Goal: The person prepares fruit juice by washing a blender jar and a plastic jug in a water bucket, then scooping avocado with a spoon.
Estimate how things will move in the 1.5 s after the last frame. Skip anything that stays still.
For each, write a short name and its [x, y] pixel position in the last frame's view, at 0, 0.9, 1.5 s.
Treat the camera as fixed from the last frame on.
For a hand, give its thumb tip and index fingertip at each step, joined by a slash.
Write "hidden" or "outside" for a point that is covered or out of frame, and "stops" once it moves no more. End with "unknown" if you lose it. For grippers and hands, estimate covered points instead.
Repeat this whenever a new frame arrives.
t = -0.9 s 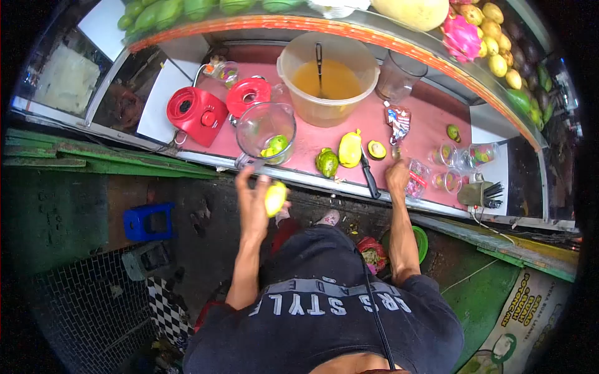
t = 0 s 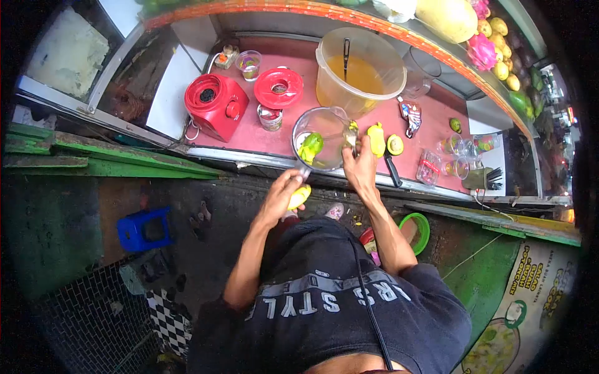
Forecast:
avocado half: [299, 197] [321, 142] [320, 138]
clear blender jar: [320, 139] [337, 137] [337, 137]
metal spoon: [352, 142] [339, 123] [337, 121]
left hand: [299, 178]/[303, 176] [296, 108]/[334, 116] [305, 103]/[326, 112]
right hand: [348, 149]/[356, 138] [363, 151]/[361, 126] [360, 151]/[356, 134]

